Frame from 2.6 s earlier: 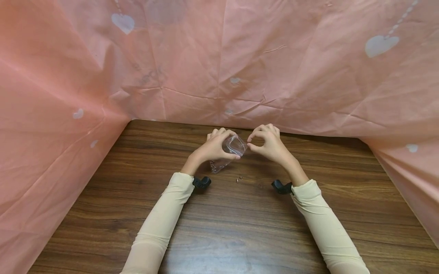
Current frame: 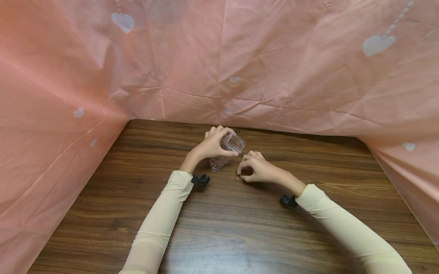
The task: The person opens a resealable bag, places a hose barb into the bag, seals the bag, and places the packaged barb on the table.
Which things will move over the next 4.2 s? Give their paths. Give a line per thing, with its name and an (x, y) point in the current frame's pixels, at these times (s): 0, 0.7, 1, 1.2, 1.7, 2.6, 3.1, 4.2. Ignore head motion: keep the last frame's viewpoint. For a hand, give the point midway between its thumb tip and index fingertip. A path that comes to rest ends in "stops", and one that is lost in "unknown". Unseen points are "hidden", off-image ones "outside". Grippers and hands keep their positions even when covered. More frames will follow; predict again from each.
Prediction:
small metal hose barb: (240, 176) (242, 177) (242, 176) (242, 177) (243, 176) (244, 175) (246, 169) (251, 151)
right hand: (244, 177) (246, 178) (247, 178) (248, 178) (248, 177) (250, 176) (252, 170) (256, 151)

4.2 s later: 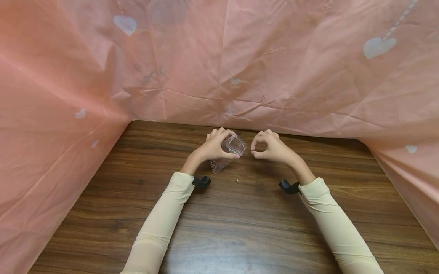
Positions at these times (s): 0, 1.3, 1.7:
small metal hose barb: (252, 152) (248, 141) (243, 141)
right hand: (256, 153) (253, 141) (248, 141)

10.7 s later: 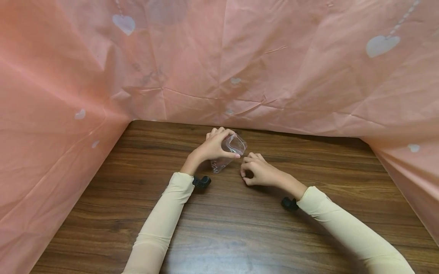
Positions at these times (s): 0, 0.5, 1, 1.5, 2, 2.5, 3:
small metal hose barb: (244, 178) (245, 175) (246, 170) (248, 164) (251, 156) (252, 149) (251, 143)
right hand: (249, 179) (250, 176) (251, 171) (253, 165) (255, 157) (257, 149) (256, 144)

